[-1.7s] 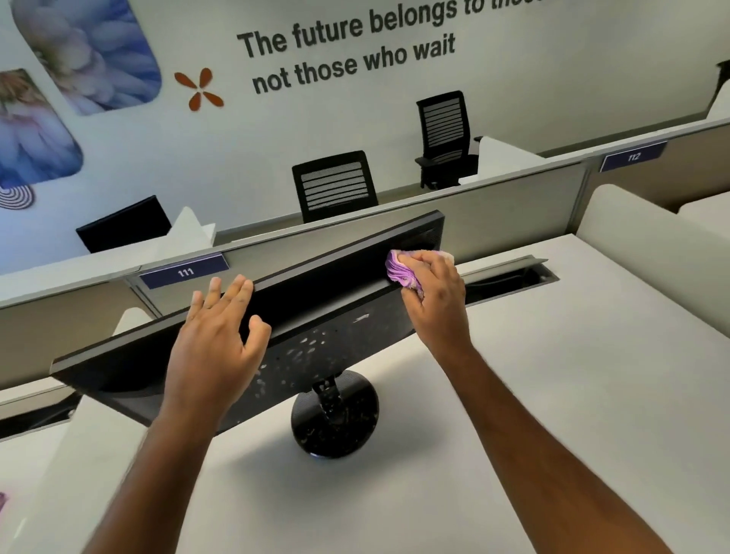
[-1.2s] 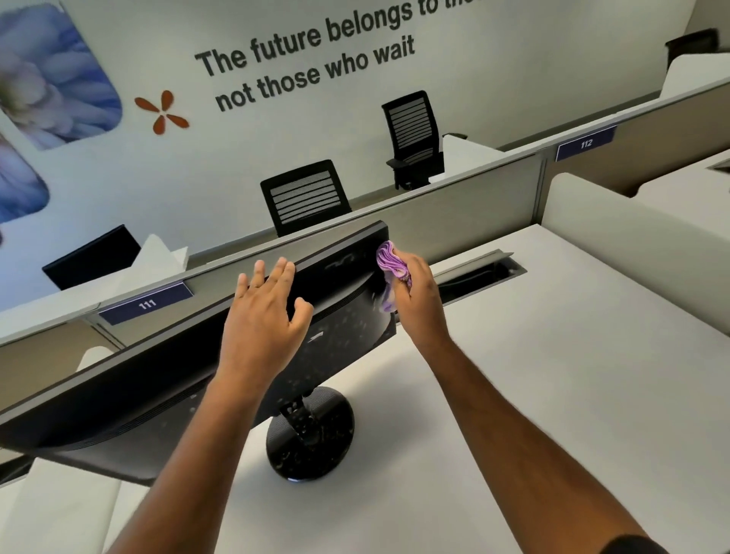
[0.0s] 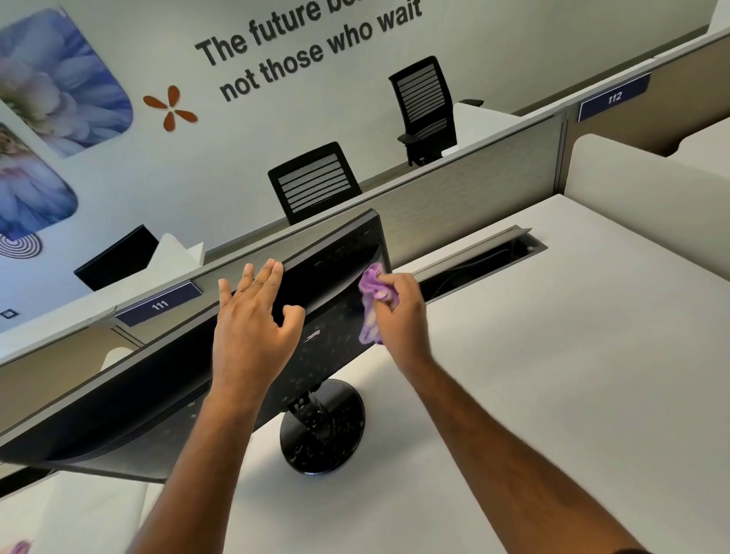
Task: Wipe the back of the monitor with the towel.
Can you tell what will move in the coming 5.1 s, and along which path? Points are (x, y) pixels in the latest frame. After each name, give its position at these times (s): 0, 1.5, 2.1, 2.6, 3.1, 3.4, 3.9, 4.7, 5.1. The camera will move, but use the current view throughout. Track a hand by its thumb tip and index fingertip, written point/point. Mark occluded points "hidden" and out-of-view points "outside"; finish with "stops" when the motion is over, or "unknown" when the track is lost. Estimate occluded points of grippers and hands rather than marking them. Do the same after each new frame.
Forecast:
purple and cream towel: (374, 297) (384, 299) (378, 325) (384, 327) (389, 322) (388, 315) (365, 325) (358, 321) (349, 325)
right hand: (385, 296)/(382, 285) (388, 301)/(388, 292) (375, 325)/(378, 316) (380, 330)/(384, 315) (385, 321)/(391, 308) (386, 315)/(393, 300) (368, 330)/(368, 310) (359, 325)/(361, 304) (351, 324)/(353, 303)

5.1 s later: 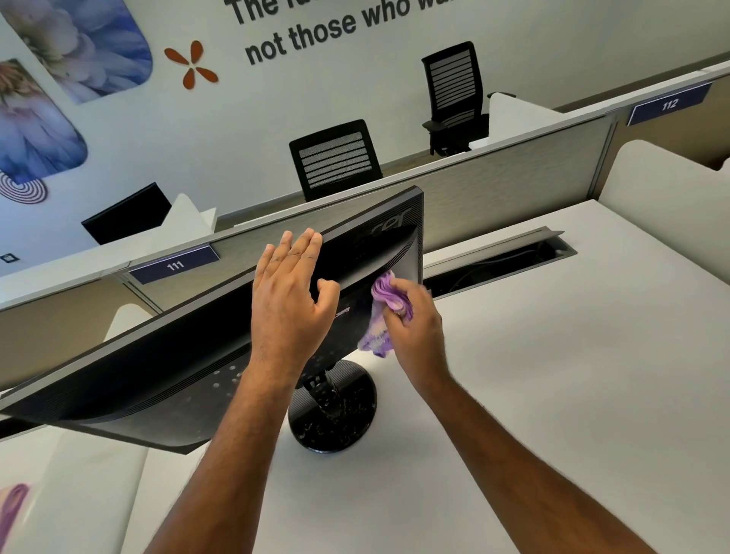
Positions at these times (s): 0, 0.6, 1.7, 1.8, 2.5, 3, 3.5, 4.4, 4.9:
purple and cream towel: (384, 307) (377, 313) (391, 344) (391, 339) (409, 302) (403, 306) (375, 342) (362, 312) (365, 345)
left hand: (320, 276)/(311, 233) (320, 277)/(310, 233) (319, 276)/(312, 232) (319, 276)/(310, 233) (318, 277)/(311, 235) (317, 276)/(311, 233) (320, 284)/(312, 233) (267, 307)/(257, 260) (266, 307)/(258, 258)
right hand: (386, 307)/(391, 286) (373, 310)/(383, 289) (388, 341)/(390, 327) (390, 331)/(393, 316) (415, 290)/(418, 275) (401, 305)/(412, 283) (380, 357)/(371, 329) (373, 319)/(357, 292) (377, 363)/(356, 346)

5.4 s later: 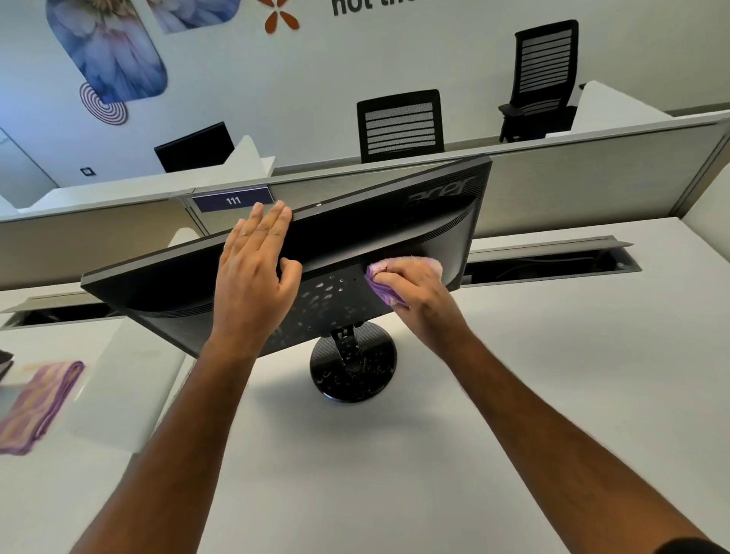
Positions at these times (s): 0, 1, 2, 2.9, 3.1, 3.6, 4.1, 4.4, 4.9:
purple and cream towel: (388, 280) (383, 303) (381, 311) (363, 320) (349, 278) (366, 295) (342, 311) (301, 290) (341, 290)
left hand: (281, 256)/(280, 208) (283, 249)/(283, 204) (282, 252)/(284, 206) (251, 263)/(249, 216) (252, 262)/(249, 217) (224, 267)/(224, 220) (190, 272)/(187, 226) (176, 268)/(180, 228) (176, 270)/(180, 230)
right hand: (391, 292)/(381, 272) (378, 324)/(365, 310) (382, 343)/(362, 328) (378, 314)/(363, 291) (358, 297)/(347, 272) (382, 299)/(373, 277) (365, 312)/(356, 287) (312, 300)/(305, 274) (345, 306)/(336, 282)

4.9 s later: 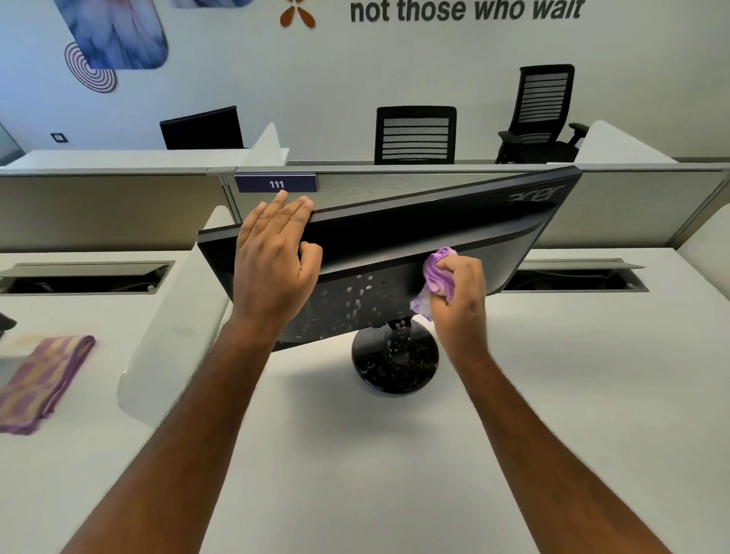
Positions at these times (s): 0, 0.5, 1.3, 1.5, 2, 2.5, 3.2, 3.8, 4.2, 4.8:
purple and cream towel: (436, 278) (413, 277) (417, 313) (409, 297) (406, 298) (377, 327) (354, 309) (395, 288) (354, 291) (336, 322)
left hand: (298, 240)/(301, 201) (298, 244)/(301, 203) (297, 244)/(300, 202) (298, 241)/(301, 202) (298, 243)/(301, 201) (298, 242)/(301, 200) (294, 242)/(296, 202) (295, 248)/(299, 201) (239, 264)/(239, 214) (238, 268)/(239, 217)
right hand: (437, 294)/(432, 270) (425, 295)/(415, 271) (434, 317)/(422, 296) (423, 309)/(416, 288) (417, 303)/(413, 285) (383, 348)/(364, 332) (357, 336)/(341, 316) (397, 306)/(396, 284) (355, 323)/(339, 297) (348, 333)/(342, 311)

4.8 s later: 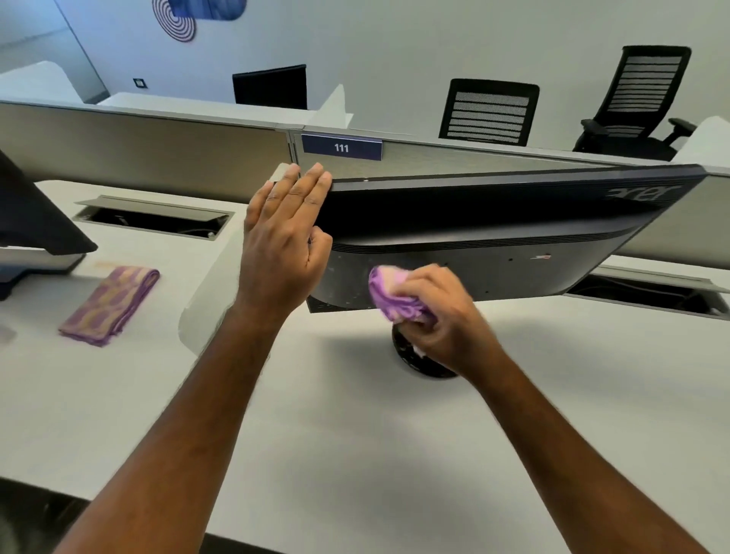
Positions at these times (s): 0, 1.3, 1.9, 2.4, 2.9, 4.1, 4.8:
purple and cream towel: (395, 294) (373, 293) (381, 260) (349, 292) (342, 262) (326, 251) (318, 223)
left hand: (308, 224)/(315, 171) (298, 230)/(303, 180) (292, 277)/(284, 241) (283, 263)/(289, 240) (274, 266)/(287, 242) (266, 262)/(287, 242) (262, 256)/(290, 240)
right hand: (405, 306)/(403, 283) (382, 323)/(354, 299) (400, 288)/(388, 258) (360, 325)/(334, 301) (357, 292)/(339, 263) (319, 291)/(300, 275) (313, 283)/(308, 262)

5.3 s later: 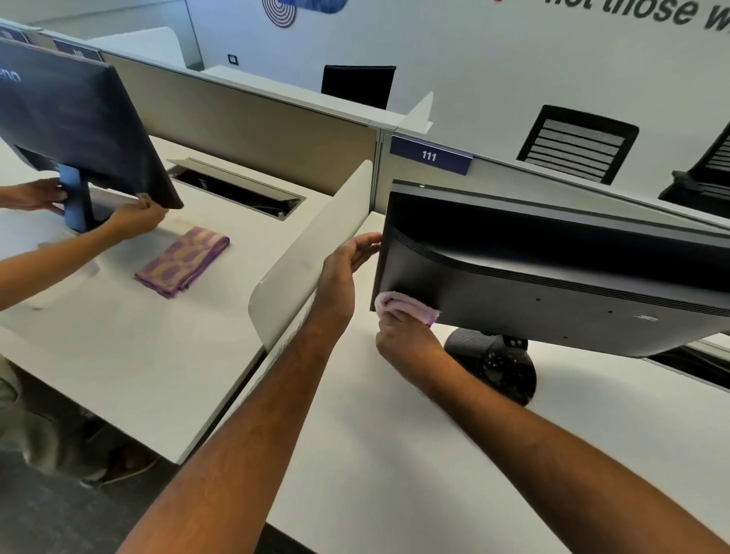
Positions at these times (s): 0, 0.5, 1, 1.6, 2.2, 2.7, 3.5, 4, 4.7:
purple and cream towel: (405, 306) (447, 370) (476, 367) (418, 333) (398, 346) (404, 329) (448, 353) (427, 369) (619, 422)
left hand: (349, 248)/(380, 238) (367, 283)/(375, 258) (368, 301)/(376, 277) (365, 297)/(376, 277) (363, 296)/(378, 277) (368, 294)/(381, 276) (367, 298)/(376, 279) (369, 308)/(375, 286) (512, 369)/(514, 334)
right hand: (407, 347)/(406, 337) (454, 373)/(444, 357) (483, 360)/(485, 363) (420, 342)/(431, 327) (406, 355)/(406, 341) (406, 336)/(425, 320) (448, 367)/(461, 347) (436, 371)/(435, 359) (624, 420)/(627, 415)

